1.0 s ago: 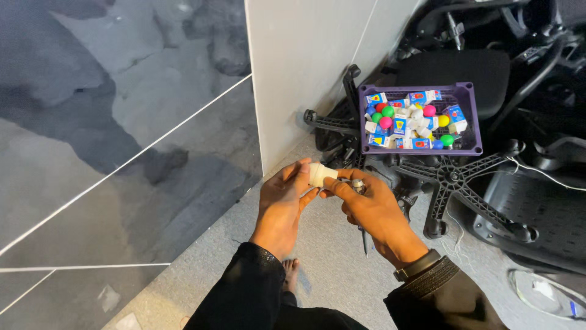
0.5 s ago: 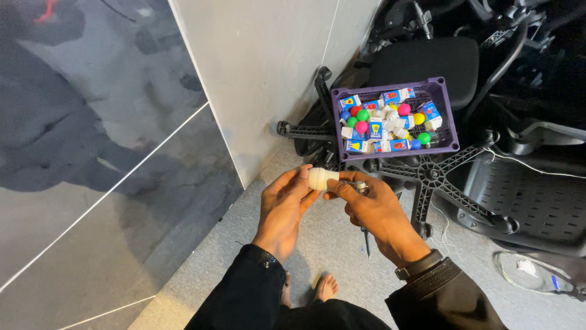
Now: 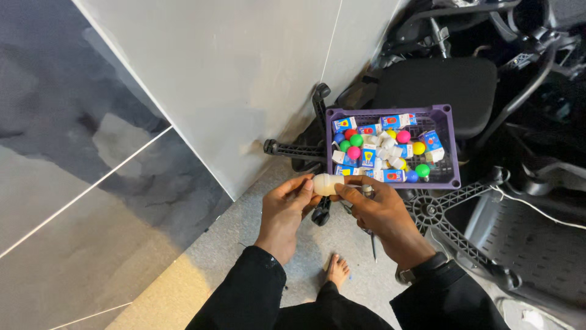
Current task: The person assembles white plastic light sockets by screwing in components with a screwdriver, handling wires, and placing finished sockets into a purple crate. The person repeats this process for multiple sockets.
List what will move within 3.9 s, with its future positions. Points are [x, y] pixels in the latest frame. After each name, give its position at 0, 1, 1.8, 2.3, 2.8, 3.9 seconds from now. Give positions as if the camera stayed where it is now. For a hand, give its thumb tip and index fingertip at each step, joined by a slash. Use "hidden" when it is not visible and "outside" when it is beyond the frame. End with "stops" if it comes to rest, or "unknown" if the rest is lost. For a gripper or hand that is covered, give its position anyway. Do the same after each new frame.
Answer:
white plastic light socket: [328, 184] [380, 169] [406, 149] [399, 147] [402, 138] [402, 138]
clear-handled screwdriver: [370, 223] [411, 181] [425, 176] [419, 173] [426, 167] [363, 186]
left hand: [312, 184]/[315, 178] [372, 173]/[374, 167] [399, 156]/[399, 156] [394, 148]/[395, 157] [394, 143]/[395, 151] [297, 180]/[301, 174]
right hand: [340, 187]/[336, 188] [392, 164]/[387, 167] [412, 149]/[407, 155] [401, 143]/[403, 152] [404, 143]/[401, 149] [348, 166]/[337, 163]

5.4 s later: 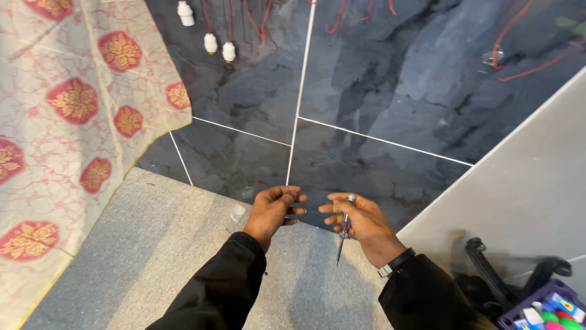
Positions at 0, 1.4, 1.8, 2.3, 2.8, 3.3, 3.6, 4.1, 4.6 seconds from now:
clear-handled screwdriver: [345, 228] [269, 122] [251, 116] [251, 98] [237, 63] [239, 58] [242, 57] [237, 53] [235, 56]
white light socket with brass end: [229, 52] [229, 52] [229, 52] [239, 52] [229, 33] [226, 26] [227, 27] [224, 21] [224, 22]
left hand: [291, 194]/[299, 192] [238, 86]/[238, 83] [244, 61]/[229, 46] [234, 49]/[243, 58] [224, 26]/[240, 30] [222, 17]/[235, 21] [224, 20]/[236, 24] [219, 13]/[234, 19] [218, 12]/[235, 20]
right hand: [337, 203]/[330, 200] [267, 104]/[263, 107] [251, 97]/[250, 100] [248, 73]/[246, 83] [237, 29]/[229, 46] [233, 29]/[229, 46] [231, 28]/[228, 44] [231, 19]/[227, 32] [229, 23]/[226, 34]

